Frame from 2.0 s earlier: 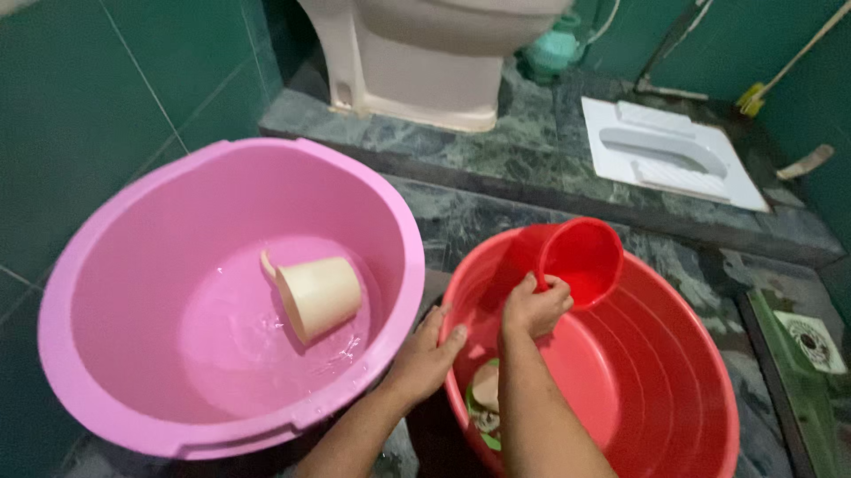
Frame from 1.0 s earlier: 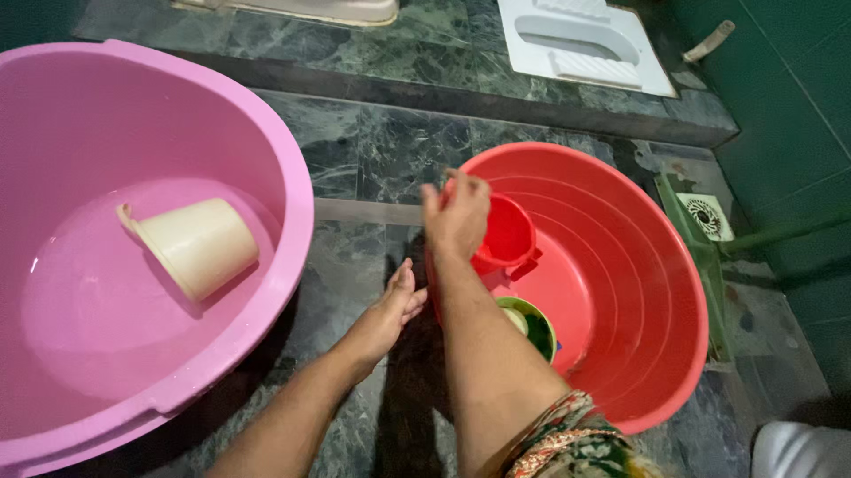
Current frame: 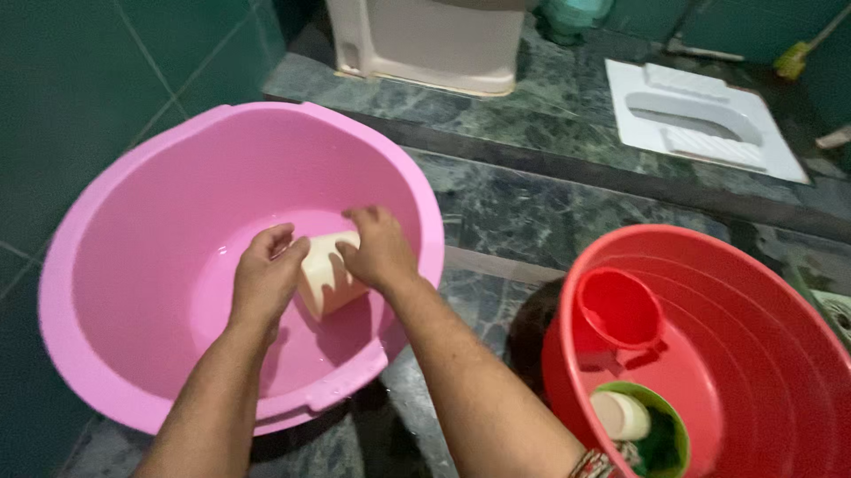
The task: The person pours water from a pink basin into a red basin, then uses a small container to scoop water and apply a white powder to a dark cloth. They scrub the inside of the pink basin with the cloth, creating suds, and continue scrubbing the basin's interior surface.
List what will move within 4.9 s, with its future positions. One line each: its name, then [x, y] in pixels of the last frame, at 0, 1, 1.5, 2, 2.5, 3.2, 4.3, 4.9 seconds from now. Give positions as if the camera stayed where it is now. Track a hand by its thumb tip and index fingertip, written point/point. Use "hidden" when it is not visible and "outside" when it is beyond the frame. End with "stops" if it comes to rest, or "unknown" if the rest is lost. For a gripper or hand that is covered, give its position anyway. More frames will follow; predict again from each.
pink plastic basin: [242, 266] [301, 267] [332, 253] [253, 240] [281, 227] [292, 227] [322, 176] [323, 170]
cream long-handled dipper: [330, 272] [336, 264] [369, 207] [475, 234] [477, 282] stops
left hand: [303, 241]/[287, 225] [103, 289]/[81, 271] [126, 258]/[85, 218] [55, 251]/outside [92, 214]/[41, 166] [128, 210]/[81, 148] [243, 150]/outside [379, 155]/outside
right hand: [338, 246]/[344, 212] [361, 268]/[357, 232] [413, 206]/[417, 174] [508, 255]/[537, 245] [490, 299]/[512, 309] [395, 316]/[401, 318] [433, 289]/[418, 291] [439, 297]/[419, 294]

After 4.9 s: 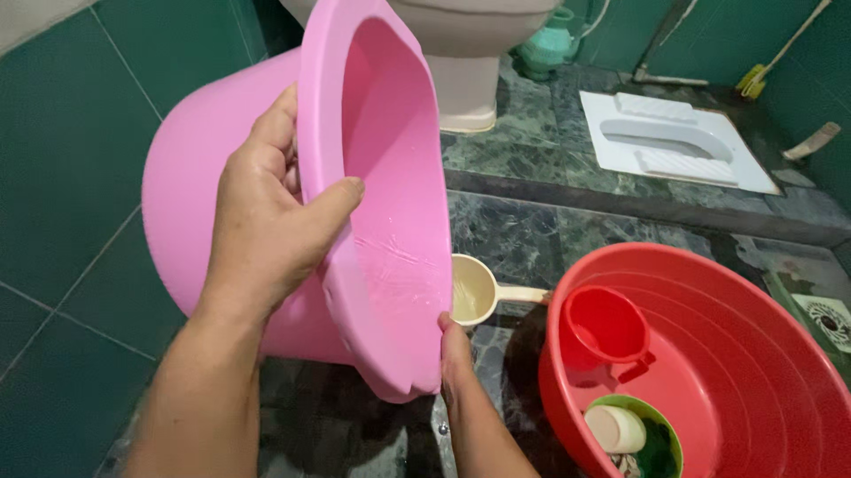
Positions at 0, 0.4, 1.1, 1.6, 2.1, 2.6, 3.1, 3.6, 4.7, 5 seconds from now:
pink plastic basin: [326, 206] [337, 200] [360, 190] [366, 182] [353, 182] [413, 149] [560, 107] [595, 106] [458, 117] [238, 212]
left hand: [357, 185]/[327, 71] [387, 189]/[367, 86] [428, 204]/[409, 100] [457, 206]/[438, 91] [376, 178]/[342, 76] [448, 128]/outside [668, 120]/outside [757, 196]/[810, 55] [451, 180]/[396, 27] [119, 265]/[25, 245]
right hand: [441, 313]/[423, 313] [445, 313]/[424, 312] [444, 314]/[419, 310] [441, 311]/[412, 306] [444, 306]/[423, 305] [483, 285]/[464, 284] [550, 288]/[532, 283] [547, 292]/[519, 277] [493, 269]/[490, 265] [416, 279]/[428, 270]

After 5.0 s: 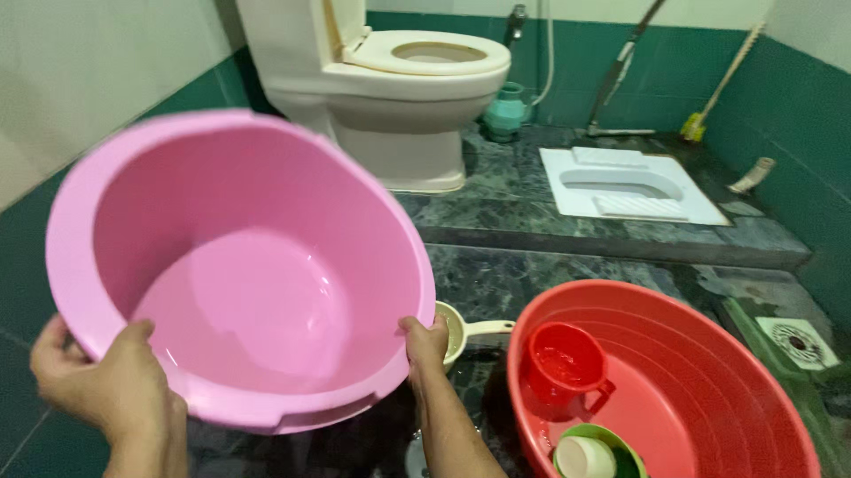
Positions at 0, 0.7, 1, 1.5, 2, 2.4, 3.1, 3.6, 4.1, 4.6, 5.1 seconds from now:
pink plastic basin: [242, 272] [249, 337] [265, 338] [259, 332] stops
green bowl with scrubbers: [602, 453] [602, 453] [602, 453] [602, 453] [602, 453] [602, 453] [602, 453] [602, 453] [618, 428] [516, 363] [464, 415]
dark green and blue scrubbing cloth: outside outside outside outside outside outside outside [649, 390] [649, 440] [560, 368] [507, 413]
left hand: [144, 323]/[72, 312] [171, 413]/[66, 455] [210, 410]/[106, 441] [333, 350]/[293, 322] [519, 346]/[488, 300] [595, 385]/[570, 343] [579, 446]/[582, 422] [565, 407]/[568, 394] [565, 406]/[565, 388] [445, 364]/[449, 349] [425, 439]/[422, 406]
right hand: [402, 320]/[414, 312] [373, 325]/[395, 316] [389, 308]/[392, 304] [380, 305]/[398, 286] [493, 315]/[493, 300] [597, 379]/[615, 381] [625, 463]/[622, 452] [666, 380]/[661, 367] [630, 410]/[634, 402] [547, 342]/[537, 328] [493, 384]/[491, 378]

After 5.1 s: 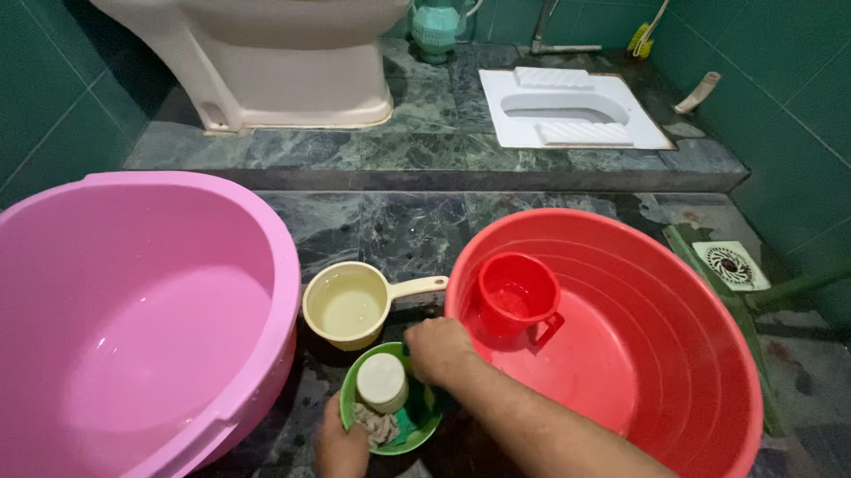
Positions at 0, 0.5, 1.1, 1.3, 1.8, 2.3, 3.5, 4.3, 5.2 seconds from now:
red plastic basin: [605, 345] [652, 333] [644, 328] stops
green bowl with scrubbers: [392, 400] [410, 406] [431, 397] [452, 359] stops
small cream powder jar: [383, 384] [383, 384] [410, 381] [394, 369] [362, 371] [330, 382] [324, 392] [319, 385] [306, 357]
round white jar lid: [380, 377] [380, 377] [410, 360] [391, 350] [359, 362] [334, 382] [397, 433] hidden [404, 420]
dark green and blue scrubbing cloth: [440, 394] [439, 396] [438, 398] [424, 388] [380, 371] [350, 393] [407, 445] [377, 404] [363, 379]
left hand: [354, 424]/[351, 387] [383, 427]/[371, 393] [408, 425]/[378, 375] [420, 416]/[378, 343] [395, 390]/[370, 343] [364, 411]/[347, 345] [361, 412]/[322, 360] [362, 405]/[319, 351] [351, 378]/[302, 323]
right hand: [427, 359]/[426, 352] [481, 338]/[473, 334] [416, 387]/[428, 348] [389, 370]/[407, 335] [365, 392]/[372, 332] [365, 411]/[331, 360] [409, 458]/[399, 418] [397, 403]/[395, 364] [388, 370]/[383, 356]

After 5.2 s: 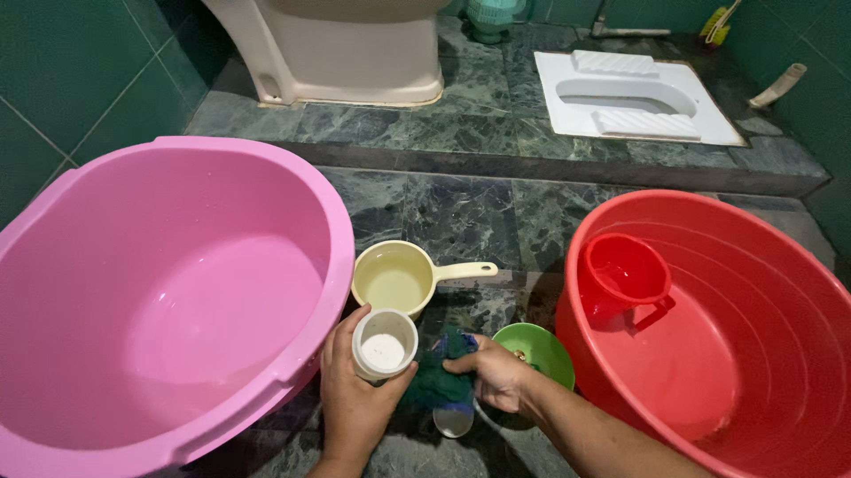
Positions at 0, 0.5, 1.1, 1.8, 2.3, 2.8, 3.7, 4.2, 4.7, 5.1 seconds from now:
cream long-handled dipper: [394, 279] [394, 279] [394, 279] [441, 291] [444, 286] [444, 286] [440, 257] [583, 203] [602, 235] [622, 233]
small cream powder jar: [384, 345] [409, 388] [392, 369] [394, 389] [393, 385] [388, 379] [408, 308] [523, 238] [581, 249] [570, 261]
dark green and blue scrubbing cloth: [443, 372] [437, 334] [388, 311] stops
left hand: [413, 369]/[366, 309] [432, 426]/[404, 346] [416, 396]/[392, 332] [412, 420]/[385, 355] [410, 415]/[382, 349] [406, 407]/[380, 343] [434, 338]/[396, 275] [556, 278]/[526, 221] [614, 289]/[586, 232] [607, 299]/[576, 244]
right hand: [443, 363]/[436, 348] [446, 329]/[442, 313] [440, 318]/[412, 289] [466, 314]/[489, 321] [407, 294]/[401, 304] [421, 283]/[416, 290] [450, 312]/[443, 305] [544, 227]/[545, 225] [599, 233]/[610, 222] [647, 221]/[647, 213]

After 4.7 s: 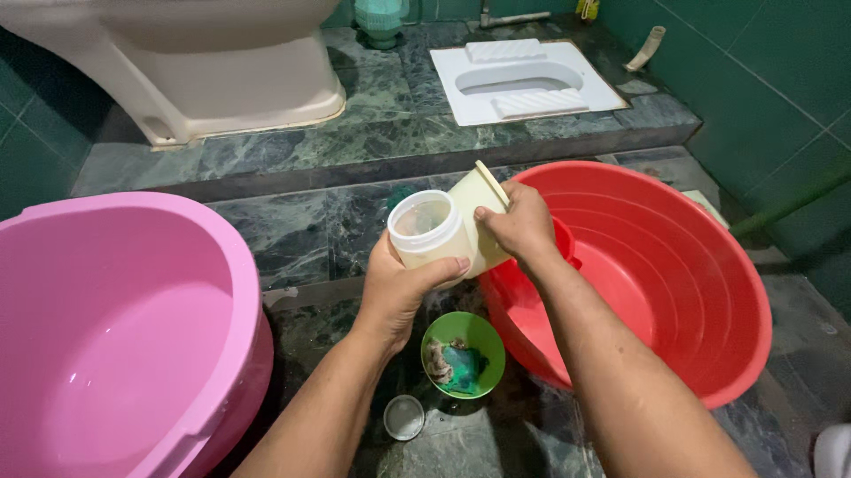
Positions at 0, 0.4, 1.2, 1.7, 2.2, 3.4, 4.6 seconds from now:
cream long-handled dipper: [479, 212] [502, 207] [423, 210] [364, 292] stops
small cream powder jar: [431, 232] [427, 245] [356, 299] [312, 369] [305, 405] [272, 389] [199, 330]
dark green and blue scrubbing cloth: [399, 198] [399, 198] [399, 198] [399, 198] [297, 353] hidden [170, 378]
left hand: [459, 264]/[438, 215] [461, 274]/[436, 227] [387, 318]/[362, 282] [340, 386]/[319, 349] [318, 446]/[317, 359] [301, 425]/[265, 349] [188, 356]/[193, 278]
right hand: [478, 211]/[488, 199] [521, 191]/[522, 184] [437, 215]/[446, 183] [383, 321]/[378, 324] [326, 310]/[313, 331] [312, 360]/[308, 343] [278, 313]/[249, 330]

